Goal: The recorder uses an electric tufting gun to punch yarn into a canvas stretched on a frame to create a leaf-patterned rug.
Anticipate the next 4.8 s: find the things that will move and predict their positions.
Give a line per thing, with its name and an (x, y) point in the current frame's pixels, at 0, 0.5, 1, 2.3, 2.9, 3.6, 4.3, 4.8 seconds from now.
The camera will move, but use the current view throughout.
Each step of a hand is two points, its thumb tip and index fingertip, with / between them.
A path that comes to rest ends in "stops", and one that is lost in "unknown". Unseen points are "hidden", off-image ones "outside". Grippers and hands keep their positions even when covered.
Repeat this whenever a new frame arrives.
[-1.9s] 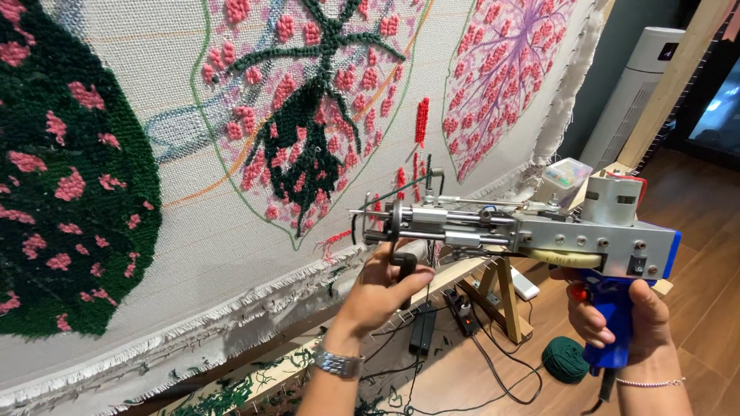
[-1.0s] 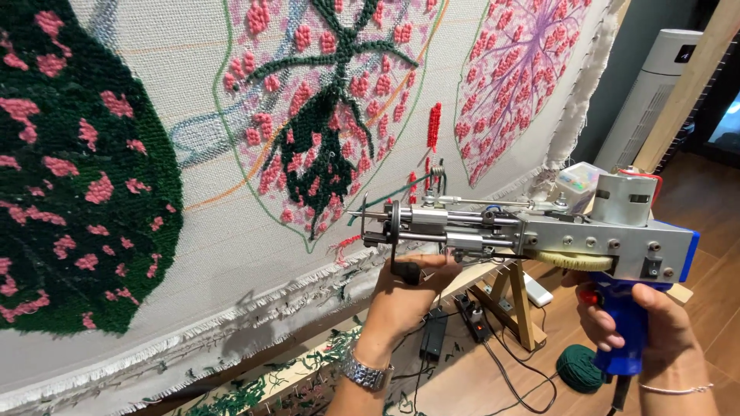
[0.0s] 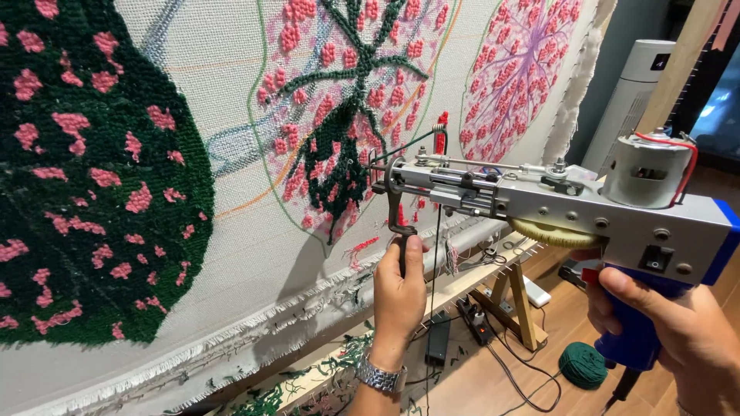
silver and blue electric tufting gun: (561, 214) (543, 208) (505, 206) (537, 197) (590, 210) (604, 214) (595, 214) (594, 214)
left hand: (413, 240)/(424, 250) (404, 237)/(416, 252) (378, 224)/(394, 240) (406, 212)/(410, 212) (464, 232)/(464, 229) (380, 186)/(349, 159) (355, 175)/(341, 151) (328, 145)/(322, 142)
right hand: (602, 268)/(601, 277) (589, 268)/(570, 256) (535, 271)/(530, 260) (576, 270)/(561, 257) (644, 290)/(613, 274) (648, 313)/(614, 288) (655, 316)/(623, 282) (656, 319)/(632, 295)

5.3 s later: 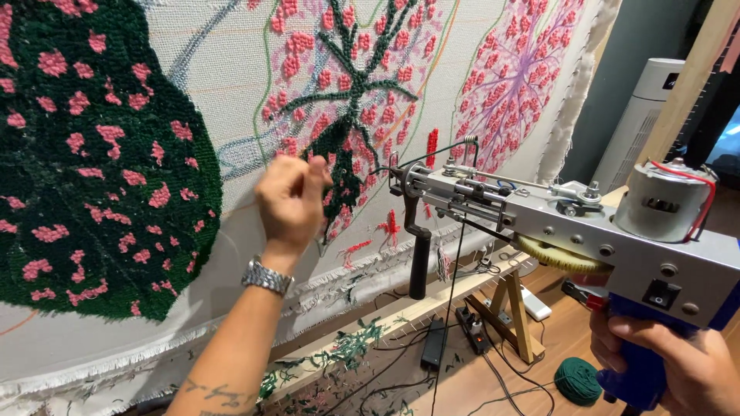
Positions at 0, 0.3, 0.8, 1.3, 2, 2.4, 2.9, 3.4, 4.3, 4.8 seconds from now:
silver and blue electric tufting gun: (564, 231) (555, 226) (557, 228) (541, 228) (570, 229) (572, 229) (566, 223) (561, 217) (570, 219) (552, 205)
left hand: (329, 167)/(324, 180) (420, 248)/(416, 236) (450, 246)/(460, 233) (454, 250)/(461, 248) (456, 254)/(464, 264) (466, 253)/(467, 264) (457, 240)/(466, 245) (453, 234)/(463, 241) (455, 233)/(467, 240) (446, 225)/(458, 235)
right hand: (620, 322)/(596, 292) (609, 310)/(585, 289) (618, 307)/(580, 283) (608, 306)/(574, 287) (640, 309)/(591, 283) (639, 309)/(587, 283) (634, 305)/(587, 289) (628, 301)/(579, 285) (636, 306)/(582, 279) (627, 293)/(579, 274)

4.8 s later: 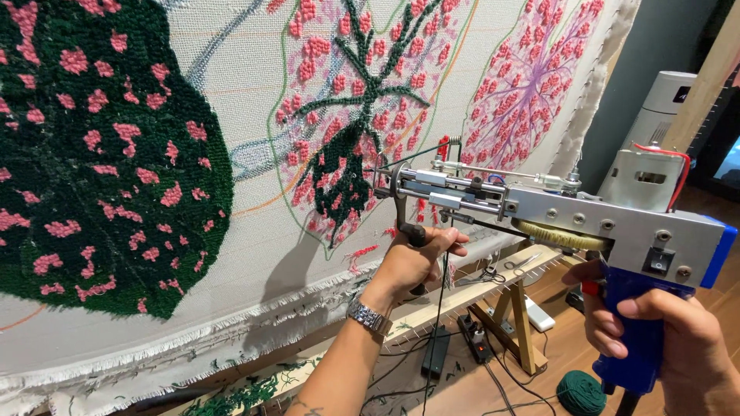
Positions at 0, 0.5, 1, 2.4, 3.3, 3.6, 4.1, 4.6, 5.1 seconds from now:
silver and blue electric tufting gun: (561, 215) (543, 204) (524, 196) (467, 222) (470, 216) (462, 207) (461, 201) (464, 196) (474, 191)
left hand: (454, 231)/(465, 241) (448, 226)/(460, 238) (439, 219)/(450, 231) (389, 218)/(385, 225) (400, 207)/(395, 212) (395, 202)/(394, 203) (395, 195)/(393, 198) (396, 191)/(392, 195) (391, 187)/(389, 191)
right hand: (634, 305)/(585, 284) (610, 288)/(571, 271) (586, 276)/(554, 261) (487, 300)/(475, 292) (494, 300)/(475, 274) (489, 288)/(480, 270) (488, 286)/(477, 257) (489, 284)/(478, 255) (500, 278)/(484, 245)

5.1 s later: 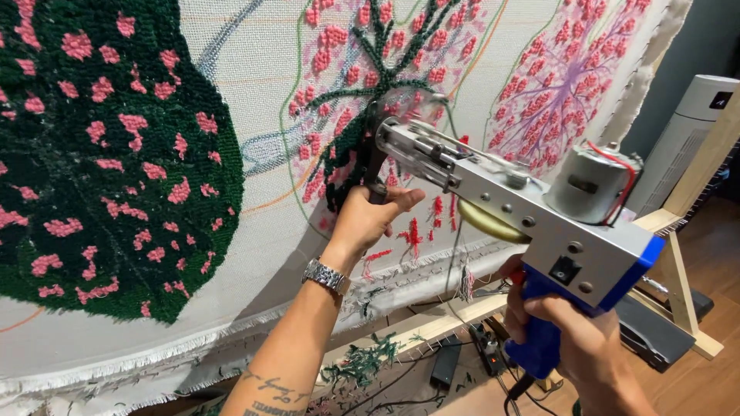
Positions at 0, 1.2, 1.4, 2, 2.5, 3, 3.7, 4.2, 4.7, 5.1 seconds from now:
silver and blue electric tufting gun: (509, 205) (606, 237) (605, 236) (590, 236) (595, 246) (611, 248) (570, 214) (550, 209) (520, 200) (518, 192)
left hand: (415, 194)/(412, 198) (431, 184)/(421, 180) (397, 154)/(395, 133) (460, 230)/(441, 232) (501, 265)/(511, 267) (518, 266)/(525, 266) (482, 228)/(481, 239) (466, 221)/(468, 235) (444, 205)/(452, 215) (441, 193)/(444, 204)
right hand: (536, 304)/(517, 265) (651, 340)/(604, 300) (643, 332)/(604, 290) (662, 307)/(607, 301) (671, 331)/(617, 307) (681, 336)/(635, 305) (624, 292)/(599, 272) (607, 286)/(577, 268) (561, 283)/(542, 273) (560, 276)/(539, 264)

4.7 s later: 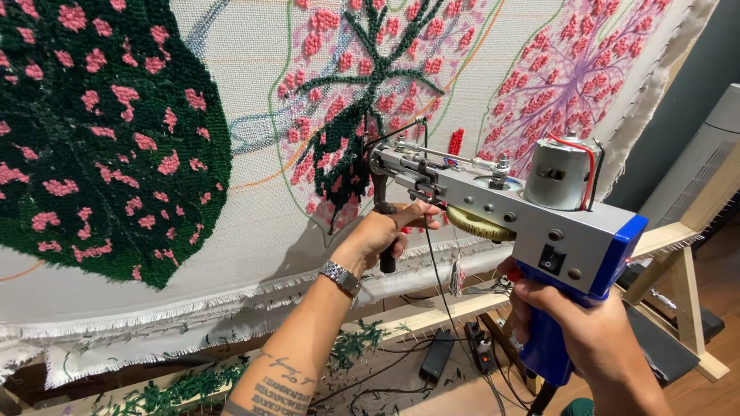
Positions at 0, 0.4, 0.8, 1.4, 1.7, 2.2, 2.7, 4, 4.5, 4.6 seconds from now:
silver and blue electric tufting gun: (497, 202) (496, 193) (509, 196) (567, 225) (592, 219) (566, 219) (567, 220) (563, 209) (523, 202) (511, 201)
left hand: (425, 203)/(436, 214) (422, 191)/(430, 203) (429, 197)/(439, 203) (470, 221)/(482, 224) (480, 232)/(487, 237) (463, 254)/(468, 259) (462, 230)/(478, 242) (470, 238)/(475, 251) (449, 214)/(455, 230) (441, 208)/(447, 224)
right hand: (525, 286)/(511, 276) (525, 279)/(509, 267) (549, 287)/(530, 258) (628, 331)/(599, 297) (651, 330)/(607, 283) (635, 322)/(597, 285) (632, 327)/(588, 285) (642, 319)/(596, 281) (579, 305)/(546, 271) (558, 302)/(533, 269)

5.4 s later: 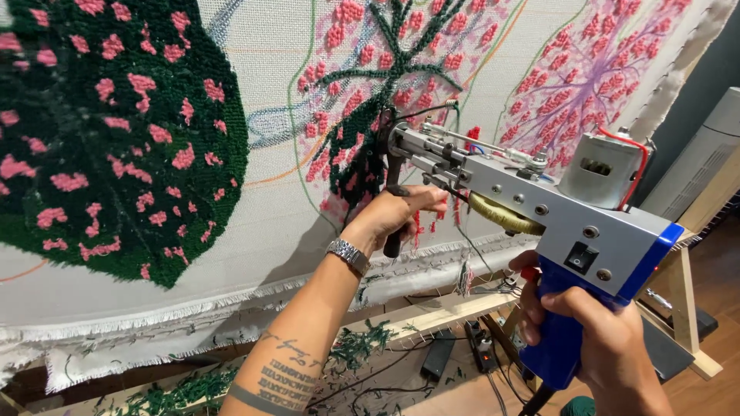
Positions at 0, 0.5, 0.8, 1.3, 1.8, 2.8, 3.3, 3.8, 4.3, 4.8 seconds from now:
silver and blue electric tufting gun: (520, 196) (518, 195) (522, 184) (542, 186) (613, 222) (591, 185) (434, 147) (453, 220) (442, 268) (454, 286)
left hand: (440, 192)/(443, 202) (438, 189)/(445, 190) (444, 177)/(450, 183) (454, 179)/(461, 182) (500, 221)/(511, 216) (434, 227)/(456, 222) (306, 222)/(333, 212) (330, 259)/(355, 262) (320, 278)/(330, 296) (329, 285)/(343, 297)
right hand: (555, 299)/(524, 268) (553, 296)/(530, 263) (557, 285)/(538, 246) (581, 285)/(567, 229) (666, 334)/(625, 285) outside (677, 258)/(683, 259) unknown

